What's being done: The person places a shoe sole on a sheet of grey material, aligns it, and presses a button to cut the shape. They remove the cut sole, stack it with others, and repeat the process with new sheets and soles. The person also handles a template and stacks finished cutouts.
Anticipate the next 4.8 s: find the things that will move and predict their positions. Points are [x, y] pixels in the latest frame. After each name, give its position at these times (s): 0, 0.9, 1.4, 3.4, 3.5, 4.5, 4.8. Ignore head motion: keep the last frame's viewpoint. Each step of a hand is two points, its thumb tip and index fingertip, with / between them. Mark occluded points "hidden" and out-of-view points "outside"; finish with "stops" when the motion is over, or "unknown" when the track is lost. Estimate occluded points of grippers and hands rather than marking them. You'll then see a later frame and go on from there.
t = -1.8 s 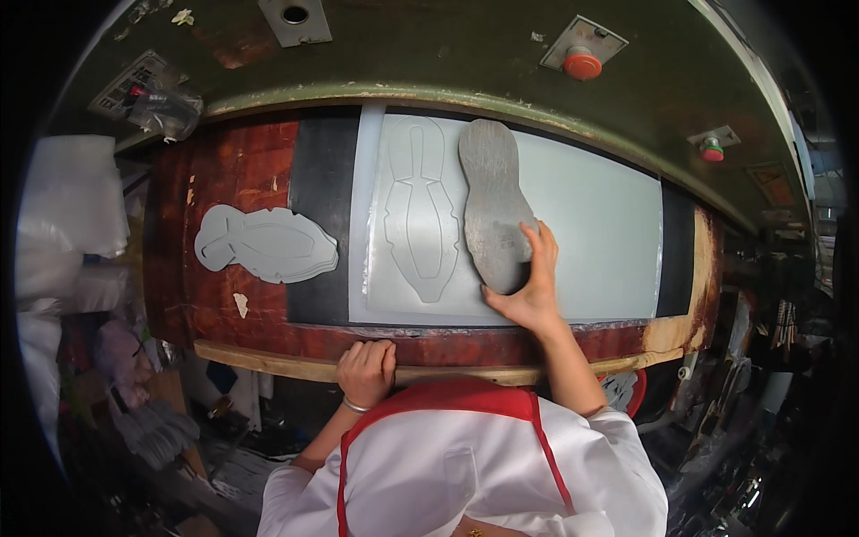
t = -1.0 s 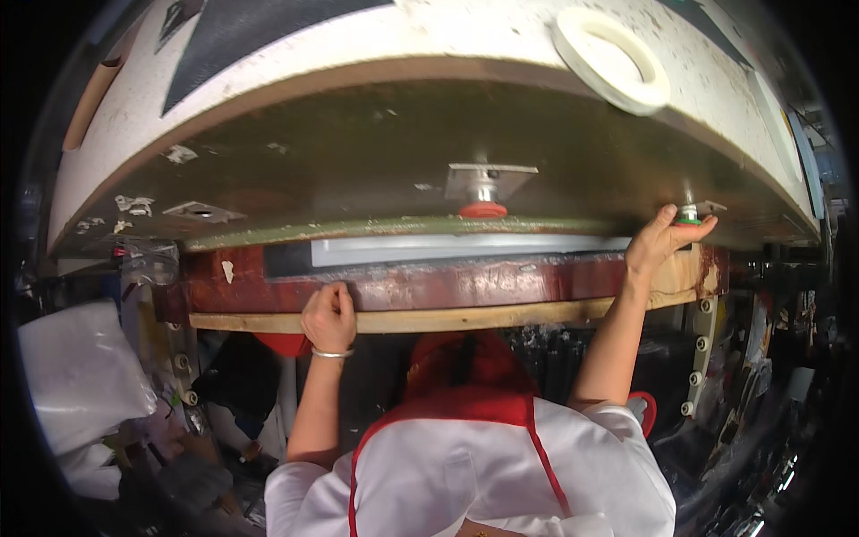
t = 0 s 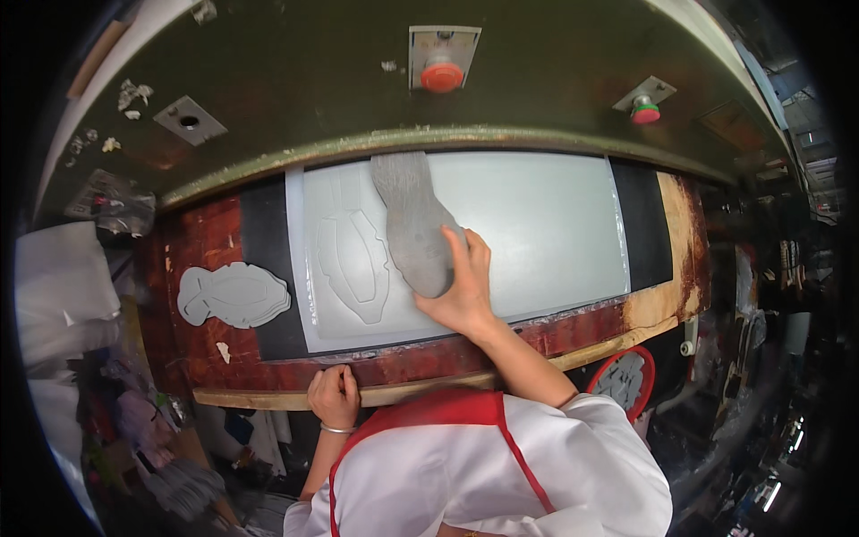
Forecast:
sole-shaped cutting die: [416, 223] [491, 179] hidden hidden hidden [539, 203] [580, 225]
large grey material sheet: [476, 235] [476, 235] [476, 235] [476, 235] [476, 235] [476, 235] [457, 249]
red wooden sliding board: [450, 356] [442, 258] [461, 186] [533, 163] [536, 162] [581, 374] [581, 374]
left hand: [346, 369]/[345, 372] [327, 289]/[327, 292] [311, 242]/[309, 247] [295, 238]/[293, 245] [294, 237]/[291, 243] [288, 291]/[285, 285] [299, 338]/[294, 347]
right hand: [424, 288]/[454, 221] [626, 97]/[672, 116] [555, 191]/[578, 172] [590, 116]/[647, 125] [583, 119]/[641, 125] [524, 257]/[562, 217] [578, 285]/[600, 254]

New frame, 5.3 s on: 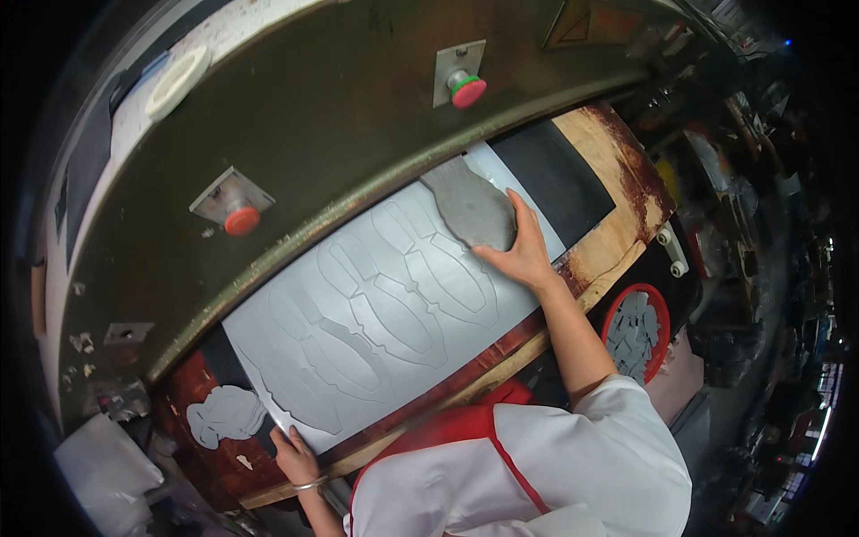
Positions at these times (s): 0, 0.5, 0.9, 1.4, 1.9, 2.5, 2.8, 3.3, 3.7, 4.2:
sole-shaped cutting die: [470, 204] [464, 197] [460, 191] [454, 183] [488, 240] [598, 252] stops
large grey material sheet: [383, 302] [345, 264] [351, 251] [370, 290] [411, 328] [454, 321] [427, 307] [433, 329] [407, 339] [429, 333]
red wooden sliding board: [450, 385] [392, 299] [396, 282] [409, 331] [499, 410] stops
grey sole-outline cutouts: hidden hidden hidden hidden hidden hidden hidden [434, 232] [476, 243] [343, 210]
left hand: [289, 430]/[282, 429] [242, 373]/[240, 373] [233, 359]/[231, 359] [272, 399]/[265, 398] [277, 447]/[274, 444] [423, 370]/[423, 359] [502, 326]/[507, 304] [405, 232]/[411, 221] [464, 241]/[457, 256] [268, 215]/[274, 196]
right hand: [485, 251]/[513, 197] [421, 98]/[494, 67] [422, 225]/[442, 189] [460, 306]/[463, 309] [500, 297]/[523, 243] [555, 309]/[567, 268] [515, 304]/[510, 286] [553, 350]/[550, 355] [516, 385]/[499, 365] [526, 369]/[509, 363]

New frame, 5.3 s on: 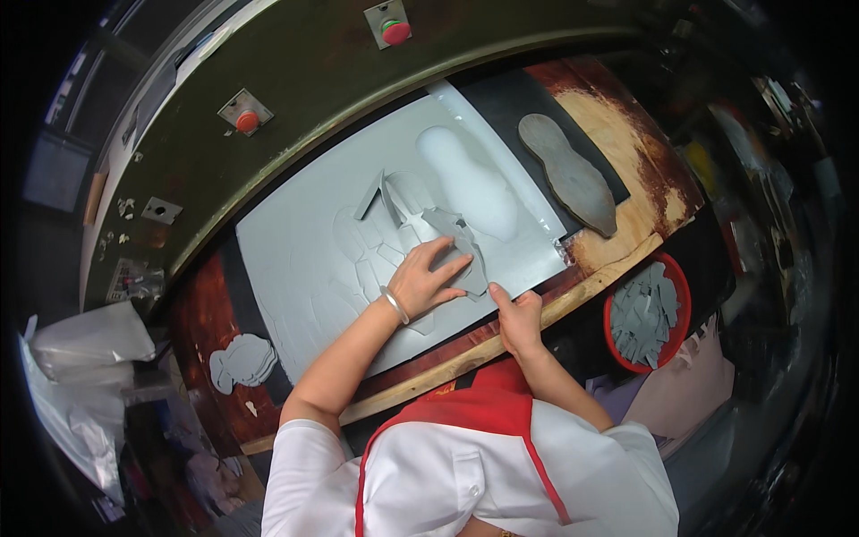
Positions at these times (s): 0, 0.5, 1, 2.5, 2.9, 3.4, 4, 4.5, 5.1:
large grey material sheet: [389, 235] [383, 236] [389, 237] [380, 244] [393, 244] [383, 248] stops
grey sole-outline cutouts: [450, 244] [445, 248] [452, 250] [459, 242] [277, 94] [383, 258] [308, 218] [271, 286] [163, 273]
grey inner offcut scraps: hidden hidden hidden hidden hidden hidden [400, 319] [558, 294] [448, 369]
left hand: [459, 290]/[467, 258] [444, 296]/[453, 263] [440, 280]/[460, 252] [437, 254]/[467, 244] [254, 61]/[271, 57] [372, 279]/[399, 268] [312, 231]/[353, 224] [251, 289]/[281, 285] [115, 272]/[135, 245]
right hand: [489, 287]/[490, 279] [477, 282]/[479, 260] [497, 276]/[493, 265] [500, 281]/[488, 267] [505, 286]/[489, 279] [447, 313]/[438, 305] [402, 331]/[451, 271] [557, 263]/[543, 271] [453, 401]/[432, 356]

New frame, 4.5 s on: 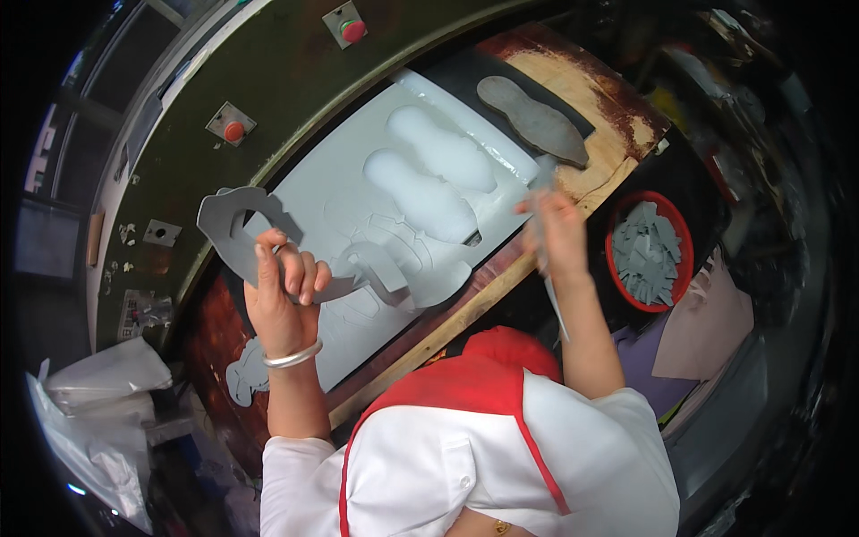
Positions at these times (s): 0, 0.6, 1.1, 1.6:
grey sole-outline cutouts: [268, 242] [169, 241] [211, 201] [212, 117]
grey inner offcut scraps: [545, 222] [457, 322] [721, 220] hidden
left hand: [250, 247]/[278, 239] [124, 246]/[143, 218] [186, 182]/[198, 179] [179, 107]/[203, 127]
right hand: [536, 192]/[526, 204] [468, 353]/[439, 314] [726, 204]/[746, 214] [467, 289]/[468, 271]

